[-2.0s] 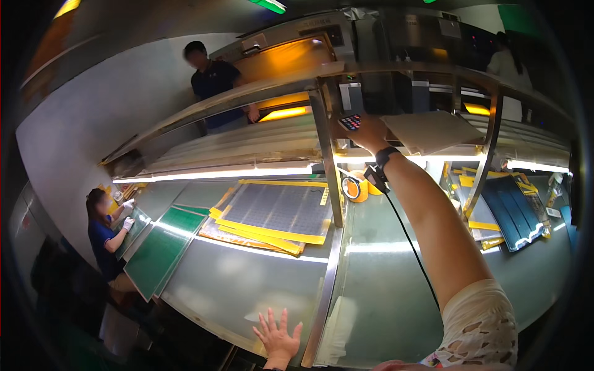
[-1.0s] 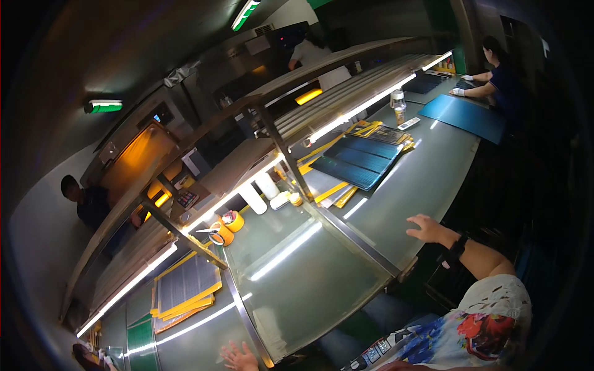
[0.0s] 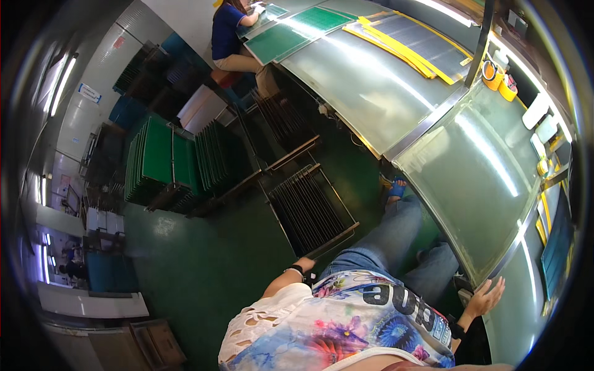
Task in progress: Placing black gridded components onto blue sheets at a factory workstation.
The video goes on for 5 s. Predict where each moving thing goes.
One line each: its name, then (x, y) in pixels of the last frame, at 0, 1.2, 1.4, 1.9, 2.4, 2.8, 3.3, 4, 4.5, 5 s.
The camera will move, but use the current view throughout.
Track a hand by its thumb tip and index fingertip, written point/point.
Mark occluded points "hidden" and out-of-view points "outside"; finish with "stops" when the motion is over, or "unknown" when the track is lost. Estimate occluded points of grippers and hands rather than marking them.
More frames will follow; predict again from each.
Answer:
left hand: (318, 260)/(312, 263) (356, 206)/(360, 198) (383, 207)/(392, 196) (402, 217)/(403, 193) (430, 228)/(428, 223) (465, 240)/(490, 229) unknown
right hand: (491, 281)/(503, 276) (459, 336)/(468, 337) (435, 369)/(438, 370) outside outside outside outside stops

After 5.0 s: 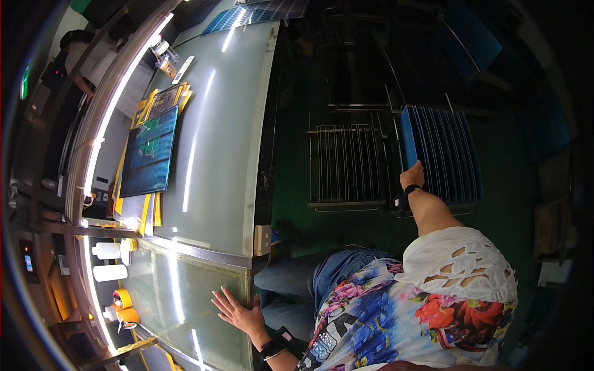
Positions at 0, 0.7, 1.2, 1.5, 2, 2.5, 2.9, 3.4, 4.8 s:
blue sheet: (407, 140) (407, 140) (407, 140) (407, 140) (407, 140) (407, 140) (407, 140) (407, 140) (356, 126)
right hand: (408, 171)/(418, 162) (399, 171)/(411, 161) (392, 168)/(404, 159) (394, 170)/(406, 162) (394, 174)/(407, 163) (328, 128)/(328, 127) (323, 181)/(326, 178) (312, 179)/(318, 181) (408, 130)/(408, 142)

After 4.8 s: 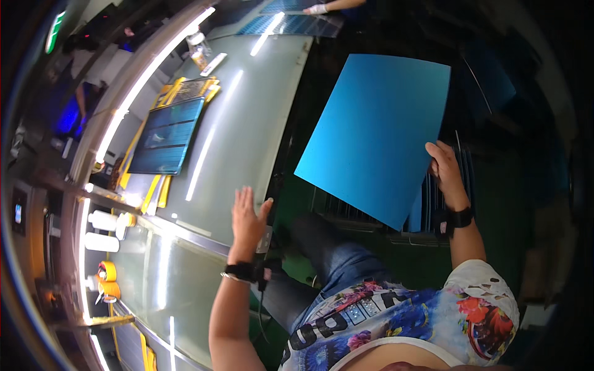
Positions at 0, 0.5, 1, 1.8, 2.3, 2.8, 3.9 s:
blue sheet: (379, 137) (254, 206) (222, 283) (233, 276) (212, 255) (197, 293) (208, 290)
left hand: (270, 202)/(248, 188) (229, 259)/(230, 254) (206, 331)/(209, 328) (227, 324)/(232, 320) (189, 327)/(186, 315) (205, 331)/(206, 321) (233, 320)/(240, 312)
right hand: (429, 143)/(427, 155) (309, 213)/(317, 220) (295, 240)/(293, 244) (274, 274)/(271, 276) (265, 234)/(256, 236) (262, 188)/(255, 188) (297, 222)/(294, 224)

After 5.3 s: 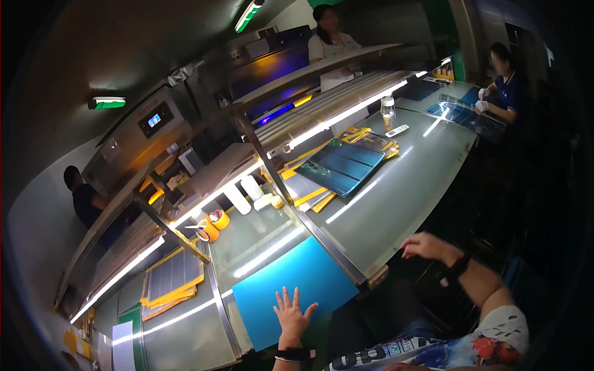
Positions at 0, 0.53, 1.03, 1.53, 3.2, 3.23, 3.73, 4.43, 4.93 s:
blue sheet: hidden (304, 113) (295, 122) (336, 164) (389, 231) stops
black gridded transparent film: hidden (304, 113) (294, 121) (328, 163) (333, 234) (334, 239) (293, 295) (290, 295) (284, 296)
left hand: (316, 306)/(296, 291) (317, 321)/(297, 304) unknown
right hand: (407, 247)/(403, 248) (355, 129)/(355, 120) (296, 146)/(292, 126) (375, 179)/(361, 173) (423, 228)/(419, 226) (425, 233)/(421, 230) (372, 296)/(372, 296) (364, 296)/(369, 296) (365, 295)/(369, 294)

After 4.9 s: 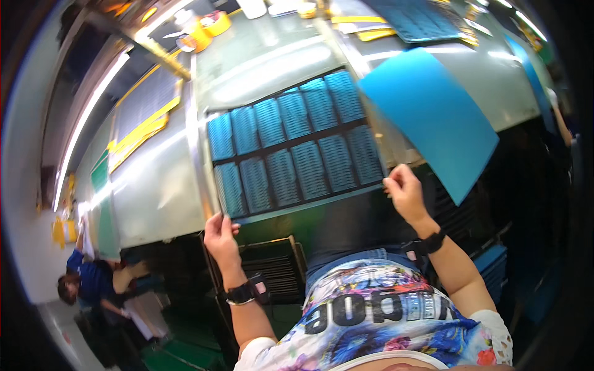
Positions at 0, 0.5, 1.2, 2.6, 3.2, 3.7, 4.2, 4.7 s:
blue sheet: (291, 147) (291, 147) (291, 147) (291, 147) (291, 147) (291, 147) (291, 147) (311, 158)
black gridded transparent film: (291, 146) (292, 145) (298, 145) (302, 147) (300, 140) (299, 143) (300, 144) (311, 159)
left hand: (226, 217)/(223, 214) (238, 217)/(232, 220) (240, 219)/(242, 204) (237, 134)/(218, 122) (342, 117)/(332, 90) (362, 106)/(354, 81) (381, 191)/(382, 161) (241, 232)/(258, 231)
right hand: (388, 179)/(394, 181) (395, 177)/(400, 180) (377, 120)/(365, 104) (376, 131)/(367, 109) (386, 187)/(388, 195) (386, 187)/(388, 195) (385, 184)/(387, 192) (405, 187)/(400, 186)

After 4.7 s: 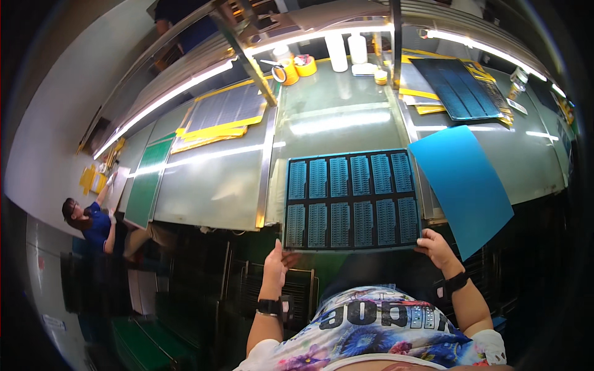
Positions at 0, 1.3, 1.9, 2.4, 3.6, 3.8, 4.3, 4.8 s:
blue sheet: (462, 185) (462, 185) (453, 186) (456, 186) (475, 256) (467, 256) (461, 257) (462, 254)
left hand: (278, 243)/(290, 247) (354, 234)/(359, 200) (352, 230)/(355, 194) (340, 224)/(348, 186) unknown
right hand: (419, 237)/(416, 237) outside (490, 219)/(500, 221) (456, 232)/(448, 234) (456, 263)/(455, 267) (448, 262)/(447, 267) stops

